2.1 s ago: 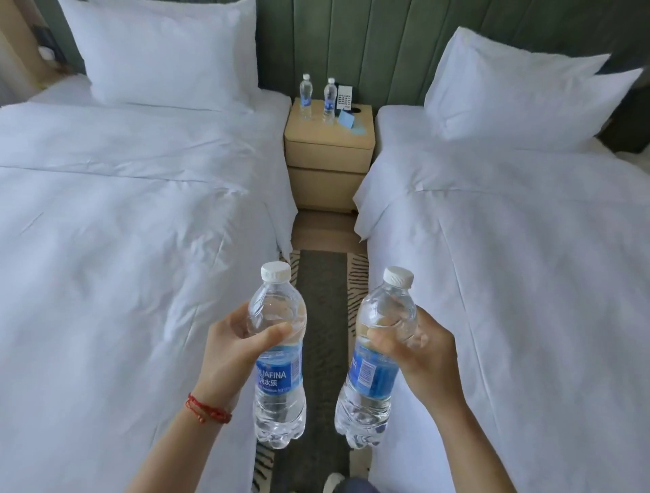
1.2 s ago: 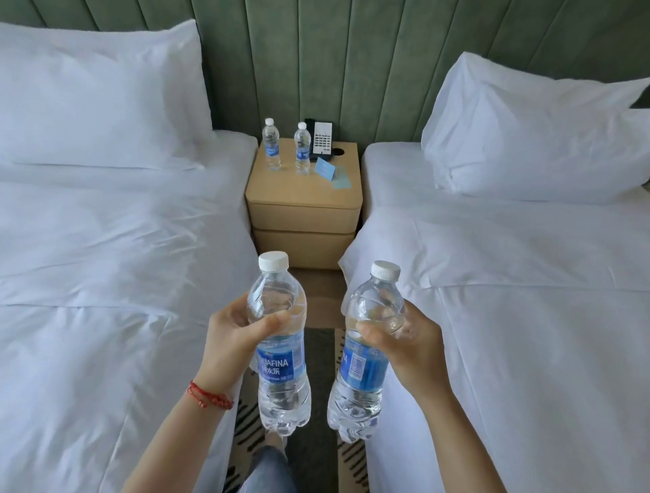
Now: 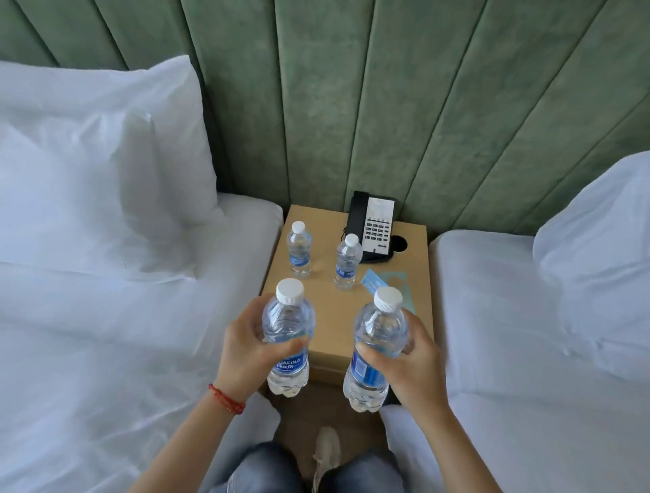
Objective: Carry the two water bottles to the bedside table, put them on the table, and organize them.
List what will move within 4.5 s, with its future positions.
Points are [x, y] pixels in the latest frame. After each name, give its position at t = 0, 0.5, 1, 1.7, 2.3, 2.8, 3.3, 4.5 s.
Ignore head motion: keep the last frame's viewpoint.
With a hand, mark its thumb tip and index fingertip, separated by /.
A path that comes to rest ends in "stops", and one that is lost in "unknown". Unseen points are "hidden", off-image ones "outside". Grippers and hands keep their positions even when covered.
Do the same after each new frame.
clear water bottle with blue label: [288, 337] [297, 284] [299, 282] [297, 286] stops
clear water bottle with blue label: [376, 349] [357, 301] [348, 298] [346, 304] [346, 311] stops
clear water bottle with blue label: [300, 249] [300, 249] [300, 249] [300, 249] [300, 249] [300, 249] [298, 245] [312, 200]
clear water bottle with blue label: [347, 261] [347, 261] [347, 261] [347, 261] [347, 261] [347, 261] [345, 254] [335, 202]
left hand: [307, 341]/[290, 299] [311, 291]/[293, 263] [312, 285]/[296, 262] [310, 291]/[295, 266] [309, 264]/[293, 252] [305, 235]/[295, 223] [303, 234]/[298, 222] [315, 191]/[312, 181]
right hand: [358, 348]/[382, 307] [336, 297]/[357, 266] [328, 288]/[350, 269] [329, 296]/[348, 277] [337, 276]/[357, 264] [345, 247]/[357, 238] [341, 243]/[346, 231] [332, 191]/[339, 184]

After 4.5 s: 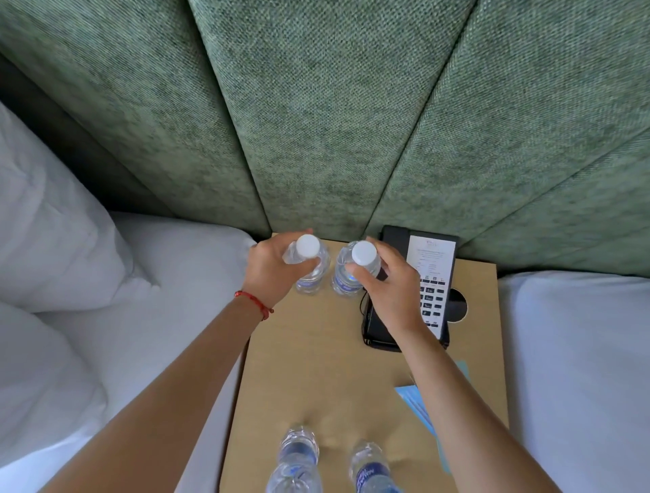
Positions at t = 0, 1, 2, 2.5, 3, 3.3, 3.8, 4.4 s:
clear water bottle with blue label: [309, 263] [309, 263] [301, 268] [302, 266] [308, 242] [307, 237] stops
clear water bottle with blue label: [354, 267] [351, 270] [352, 272] [351, 269] [349, 246] [349, 242] stops
left hand: [315, 261]/[309, 234] [326, 259]/[300, 229] [310, 273]/[296, 240] [312, 271]/[300, 242] [313, 245]/[307, 216] [317, 239]/[310, 210] [305, 263]/[298, 241] [306, 492]/[304, 454]
right hand: [349, 262]/[363, 240] [348, 277]/[362, 244] [343, 279]/[361, 250] [336, 279]/[360, 249] [336, 251]/[361, 227] [332, 244]/[361, 224] [352, 271]/[376, 249] [383, 490]/[383, 448]

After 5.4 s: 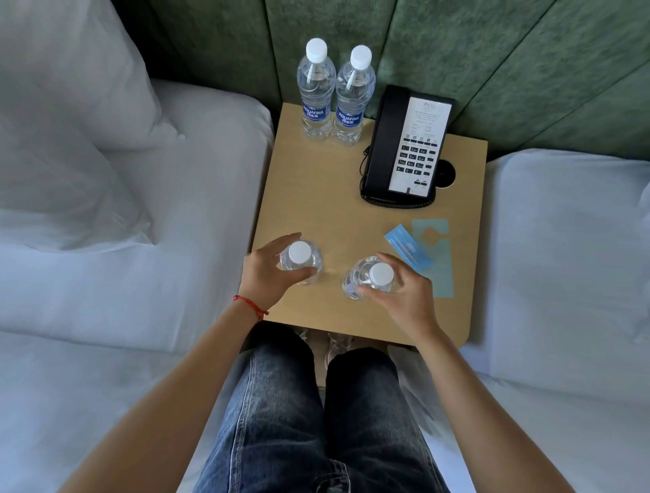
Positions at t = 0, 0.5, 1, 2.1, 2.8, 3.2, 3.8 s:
clear water bottle with blue label: [302, 260] [295, 214] [301, 140] [309, 129] [309, 128] [310, 128] [311, 123]
clear water bottle with blue label: [370, 278] [360, 237] [357, 157] [356, 143] [350, 144] [349, 142] [350, 137]
left hand: [314, 270]/[300, 233] [304, 213]/[292, 185] [310, 136]/[303, 107] [318, 124]/[307, 97] [320, 123]/[307, 96] [318, 129]/[306, 96] [317, 123]/[305, 88]
right hand: [355, 288]/[373, 254] [350, 235]/[369, 207] [346, 149]/[358, 122] [349, 136]/[359, 107] [338, 136]/[356, 103] [339, 134]/[354, 106] [343, 130]/[357, 101]

